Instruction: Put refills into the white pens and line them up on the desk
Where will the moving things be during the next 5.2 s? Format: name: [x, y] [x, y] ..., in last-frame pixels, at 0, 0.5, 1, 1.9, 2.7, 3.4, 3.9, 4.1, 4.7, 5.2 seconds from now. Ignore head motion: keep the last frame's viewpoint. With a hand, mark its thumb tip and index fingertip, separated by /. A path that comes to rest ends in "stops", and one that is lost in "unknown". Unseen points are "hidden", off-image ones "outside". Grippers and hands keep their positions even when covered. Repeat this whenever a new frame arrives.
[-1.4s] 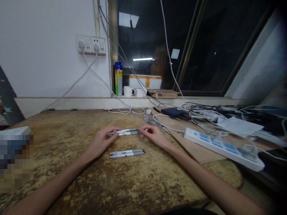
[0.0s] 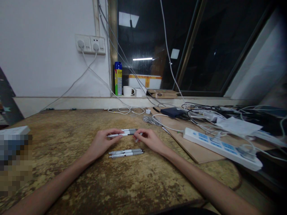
white pen: [117, 135] [118, 136] [116, 134] [121, 136] [122, 138] [122, 138] [122, 138] [122, 138] [122, 138] [124, 132]
grey pen grip section: [137, 140] [140, 135] [143, 128] [135, 134] [133, 137] [133, 138] [133, 137] [133, 138] [132, 138] [134, 142]
right hand: [135, 134]/[134, 140] [140, 127]/[136, 134] [141, 127]/[139, 126] [134, 136]/[132, 134] [135, 133]/[131, 136] [134, 134]/[131, 136] [133, 137]/[130, 135] [133, 136]/[130, 136] [133, 137]/[130, 137] [132, 136]/[128, 136]

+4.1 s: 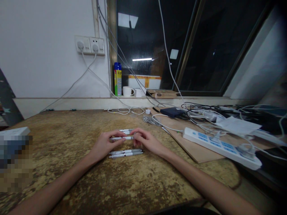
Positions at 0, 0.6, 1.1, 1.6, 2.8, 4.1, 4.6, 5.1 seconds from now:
white pen: [122, 138] [121, 138] [123, 132] [126, 128] [144, 124] [145, 122] [139, 123] [126, 134]
grey pen grip section: [133, 138] [132, 138] [134, 142] [117, 141] [138, 132] [138, 132] [142, 134] [134, 138]
left hand: [126, 139]/[127, 138] [126, 139]/[127, 138] [125, 132]/[124, 129] [125, 130]/[128, 132] [117, 131]/[121, 135] [119, 131]/[122, 137] [118, 130]/[123, 130] [121, 134]/[121, 133]
right hand: [133, 136]/[130, 136] [133, 137]/[130, 137] [132, 136]/[128, 136] [127, 120]/[125, 124] [153, 110]/[151, 114] [153, 110]/[150, 112] [138, 116]/[137, 115] [128, 132]/[127, 137]

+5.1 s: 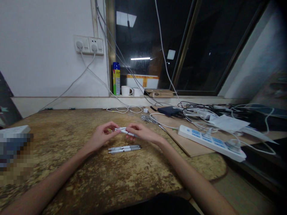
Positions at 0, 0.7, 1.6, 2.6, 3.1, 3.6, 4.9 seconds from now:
white pen: [124, 131] [122, 145] stops
grey pen grip section: [132, 135] [132, 143] stops
left hand: [120, 131]/[120, 130] [114, 147]/[113, 147] [114, 133]/[116, 135] [115, 135]/[119, 133] [125, 130]/[126, 129] [122, 128]/[123, 130] [123, 128]/[124, 133]
right hand: [126, 129]/[126, 134] [132, 145]/[131, 145] [136, 129]/[136, 130] [133, 133]/[133, 133] [131, 132]/[131, 130] [136, 131]/[130, 130] [127, 130]/[126, 128]

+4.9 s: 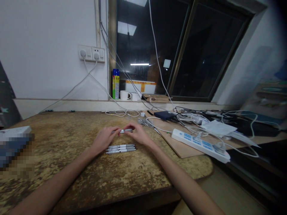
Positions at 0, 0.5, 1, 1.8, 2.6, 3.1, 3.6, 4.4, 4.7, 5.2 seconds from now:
white pen: [123, 131] [122, 132] [121, 131] [114, 130] [114, 131] [110, 128] [107, 128] [104, 127] [105, 129] [107, 130]
pen refill: hidden hidden hidden [124, 129] [123, 131] [123, 126] [125, 122] stops
grey pen grip section: [129, 130] [128, 131] [128, 130] [136, 126] hidden hidden hidden [138, 123] stops
left hand: [121, 130]/[121, 135] [120, 131]/[120, 137] [120, 130]/[120, 137] [116, 131]/[120, 131] [118, 132]/[122, 131] [113, 129]/[115, 127] [111, 129]/[112, 127] [108, 127]/[108, 125] [107, 131]/[110, 127] [109, 132]/[112, 129]
right hand: [124, 132]/[124, 130] [124, 133]/[124, 131] [125, 133]/[124, 129] [133, 126]/[132, 126] [128, 129]/[127, 134] [131, 125]/[131, 130] [134, 123]/[133, 126] [133, 123]/[132, 123] stops

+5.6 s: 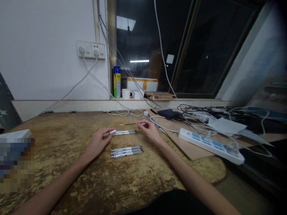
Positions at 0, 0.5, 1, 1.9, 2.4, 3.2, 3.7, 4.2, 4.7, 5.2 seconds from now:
grey pen grip section: [142, 124] [142, 124] [142, 125] [139, 130] [139, 130] hidden hidden hidden [140, 130] [140, 131]
right hand: [138, 125]/[137, 124] [138, 125]/[137, 125] [138, 125]/[137, 125] [138, 123]/[136, 128] [138, 123]/[136, 129] [137, 125]/[136, 128] [136, 126]/[135, 127] [138, 124]/[136, 128] [140, 122]/[139, 131] [139, 123]/[138, 132]

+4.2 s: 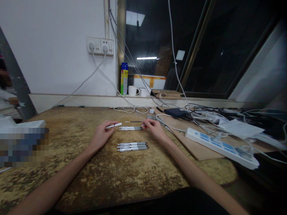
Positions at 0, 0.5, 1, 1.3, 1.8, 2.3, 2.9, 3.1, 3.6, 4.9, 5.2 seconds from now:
white pen: [114, 125] [115, 125] [117, 126] [117, 126] [118, 126] [120, 128] [119, 129] [120, 129] [118, 128] [123, 130] [123, 131]
pen refill: [134, 122] [136, 122] [135, 123] [134, 124] [131, 124] [131, 128] [130, 128] [131, 128] [130, 127] hidden hidden
grey pen grip section: hidden [146, 126] [146, 127] [145, 128] hidden hidden hidden hidden [138, 125] [136, 128] [137, 128]
left hand: [116, 127]/[119, 124] [117, 127]/[119, 124] [119, 127]/[121, 125] [119, 127]/[121, 125] [119, 128]/[121, 125] [121, 130]/[124, 127] [121, 131]/[123, 128] [121, 131]/[123, 128] [120, 129]/[122, 127] [122, 131]/[125, 129] [123, 132]/[125, 130]
right hand: [144, 120]/[142, 124] [146, 118]/[144, 127] [145, 119]/[143, 128] [145, 119]/[143, 128] [140, 123]/[138, 126] [136, 127]/[134, 128] [135, 128]/[134, 130] [134, 129]/[133, 130] [141, 123]/[139, 122] [134, 129]/[132, 128] [134, 128]/[133, 128]

